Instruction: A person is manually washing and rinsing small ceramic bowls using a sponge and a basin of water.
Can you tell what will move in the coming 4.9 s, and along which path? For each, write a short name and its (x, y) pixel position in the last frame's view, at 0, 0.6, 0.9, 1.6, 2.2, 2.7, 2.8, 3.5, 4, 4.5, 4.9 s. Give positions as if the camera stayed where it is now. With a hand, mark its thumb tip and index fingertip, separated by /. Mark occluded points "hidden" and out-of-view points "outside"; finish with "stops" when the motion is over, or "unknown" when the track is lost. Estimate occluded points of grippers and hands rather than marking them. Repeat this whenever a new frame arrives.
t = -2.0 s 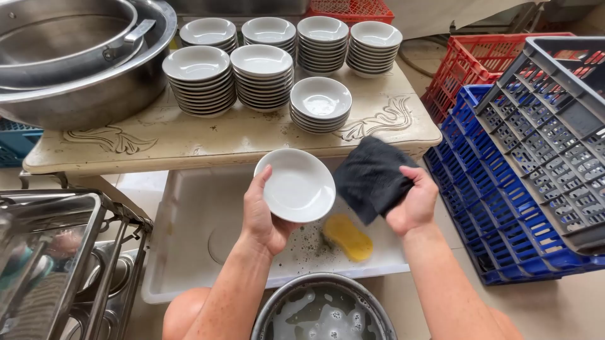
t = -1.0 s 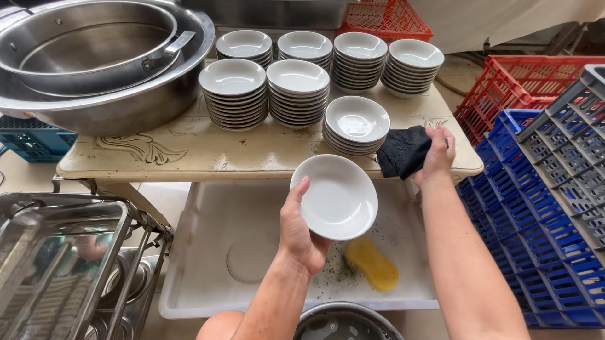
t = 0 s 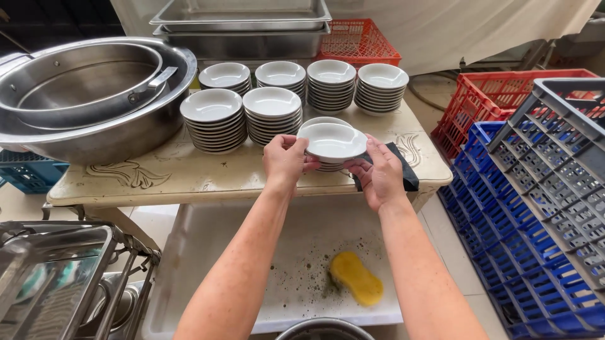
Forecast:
yellow sponge: (356, 278) (356, 278) (356, 278) (352, 274) (350, 274) (352, 274) (349, 272) (317, 214) (309, 226) (298, 229) (317, 208)
small white ceramic bowl: hidden hidden hidden hidden hidden hidden hidden (312, 236) (303, 221) (308, 220) (315, 237)
left hand: (304, 142)/(302, 142) (307, 135)/(301, 141) (298, 150)/(298, 162) (295, 295)/(284, 276) (295, 289)/(290, 291) (302, 277)/(301, 281) (295, 267)/(294, 269) (292, 214)/(301, 216) (275, 209)/(290, 211) (276, 210)/(289, 214) (278, 213)/(300, 220)
right hand: (371, 142)/(365, 137) (360, 138)/(364, 133) (367, 162)/(361, 157) (354, 295)/(359, 282) (354, 292)/(359, 284) (356, 293)/(362, 282) (356, 289)/(359, 278) (331, 227)/(318, 204) (318, 241)/(319, 235) (301, 244)/(298, 246) (325, 223)/(320, 206)

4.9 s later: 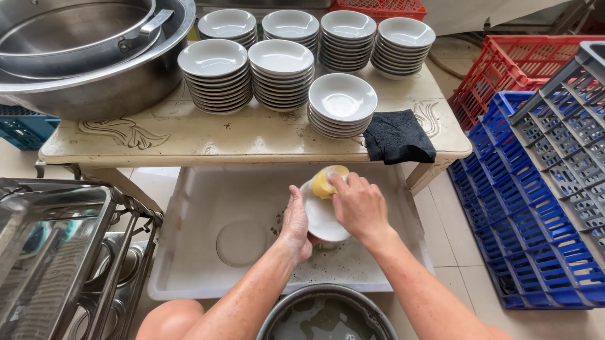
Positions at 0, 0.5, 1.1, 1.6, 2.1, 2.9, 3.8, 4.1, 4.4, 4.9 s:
yellow sponge: (329, 181) (317, 208) (328, 198) (310, 190) (353, 171) (372, 186) (353, 173) (325, 184) (315, 198) (356, 172)
small white ceramic bowl: (325, 212) (312, 192) (311, 191) (330, 187) (315, 187) (341, 193) (324, 196) (323, 208) (322, 185) (330, 195)
left hand: (288, 185)/(309, 192) (286, 182)/(293, 182) (288, 176)/(291, 174) (289, 172)/(309, 172) (286, 174)/(293, 173) (347, 206)/(351, 205) (307, 182)/(314, 181) (317, 196)/(324, 194) (284, 186)/(298, 185) (307, 178)/(322, 184)
right hand: (336, 197)/(332, 179) (325, 219)/(330, 223) (333, 213)/(335, 207) (312, 206)/(310, 201) (356, 181)/(357, 170) (362, 169)/(369, 174) (357, 183)/(354, 177) (319, 204)/(322, 194) (319, 216)/(319, 203) (353, 174)/(358, 163)

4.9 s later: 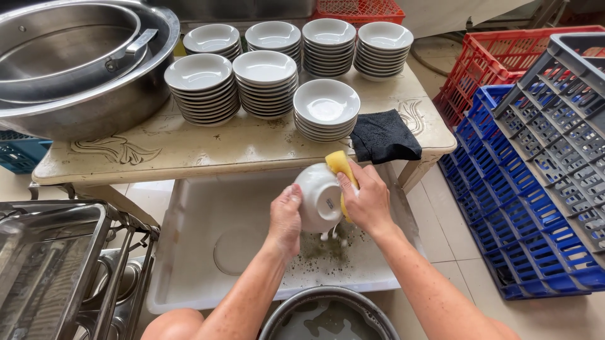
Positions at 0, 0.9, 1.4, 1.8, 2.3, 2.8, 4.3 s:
yellow sponge: (341, 173) (344, 175) (310, 195) (320, 190) (325, 170) (347, 171) (351, 246)
small white ceramic bowl: (319, 197) (305, 181) (315, 184) (311, 181) (321, 204) (308, 179) (314, 206)
left hand: (295, 182)/(310, 187) (266, 171)/(282, 169) (282, 184)/(295, 180) (281, 178)/(292, 172) (307, 187)/(319, 191) (265, 175)/(279, 172) (316, 198)/(312, 196)
right hand: (339, 175)/(343, 164) (344, 174)/(345, 171) (316, 218)/(316, 206) (320, 209)/(325, 202) (323, 185)/(328, 177) (349, 175)/(351, 174) (332, 215)/(325, 193)

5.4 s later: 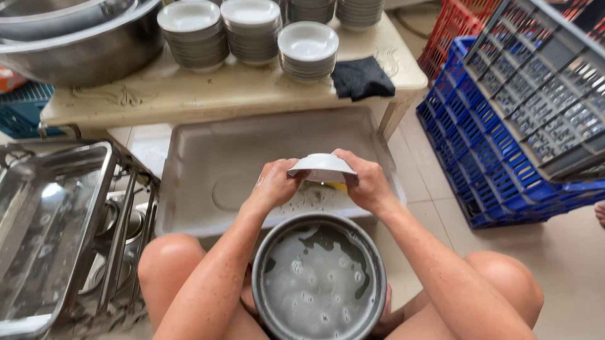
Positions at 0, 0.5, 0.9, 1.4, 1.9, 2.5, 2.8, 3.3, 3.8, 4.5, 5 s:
small white ceramic bowl: (322, 168) (315, 239) (314, 260) (315, 254) (308, 263) (309, 258) (318, 260) (308, 259) (311, 259) (299, 266) (310, 264)
left hand: (306, 173)/(304, 172) (305, 245)/(313, 232) (305, 245)/(302, 248) (304, 239)/(305, 250) (306, 242)/(307, 252) (301, 254)/(300, 254) (301, 233)/(306, 246) (299, 255)/(299, 257) (295, 245)/(295, 254) (297, 247)/(293, 256) (297, 229)/(290, 255)
right hand: (342, 166)/(331, 153) (329, 235)/(320, 227) (328, 255)/(331, 237) (286, 272)/(294, 257) (303, 268)/(313, 247) (306, 280)/(325, 263) (293, 272)/(303, 259) (307, 275)/(324, 260) (288, 298)/(294, 277) (297, 284)/(294, 281) (311, 252)/(310, 248)

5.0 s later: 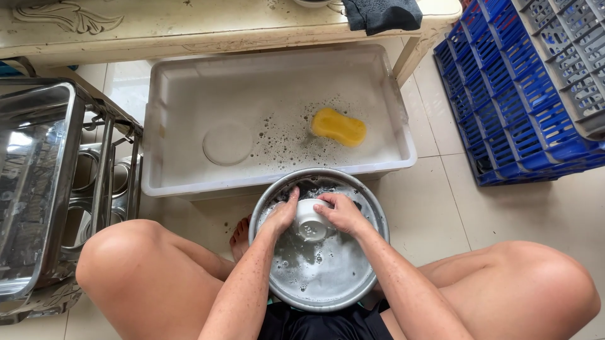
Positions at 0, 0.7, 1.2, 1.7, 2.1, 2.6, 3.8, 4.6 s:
left hand: (300, 184)/(292, 210) (300, 201)/(305, 208) (314, 192)/(305, 206) (304, 199)/(309, 206) (299, 199)/(311, 204) (301, 201)/(311, 205) (298, 192)/(305, 203) (298, 198)/(305, 208)
right hand: (314, 207)/(312, 203) (302, 215)/(300, 199) (319, 200)/(320, 200) (304, 215)/(300, 201) (316, 210)/(323, 193) (304, 211)/(305, 198) (316, 200)/(323, 194) (306, 220)/(318, 204)

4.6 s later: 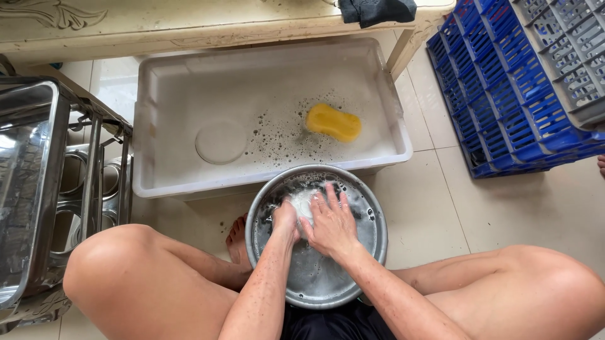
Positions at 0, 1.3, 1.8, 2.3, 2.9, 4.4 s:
small white ceramic bowl: (304, 208) (313, 214) (311, 211) (319, 210) (312, 222) (309, 214)
left hand: (292, 197)/(300, 206) (297, 202)/(298, 214) (295, 191)/(305, 196) (302, 198)/(315, 205) (294, 221)/(295, 226) (290, 206)/(289, 203)
right hand: (300, 218)/(312, 202) (318, 197)/(322, 199) (301, 223)/(310, 230) (286, 216)/(294, 213) (326, 217)/(339, 218) (315, 206)/(316, 217)

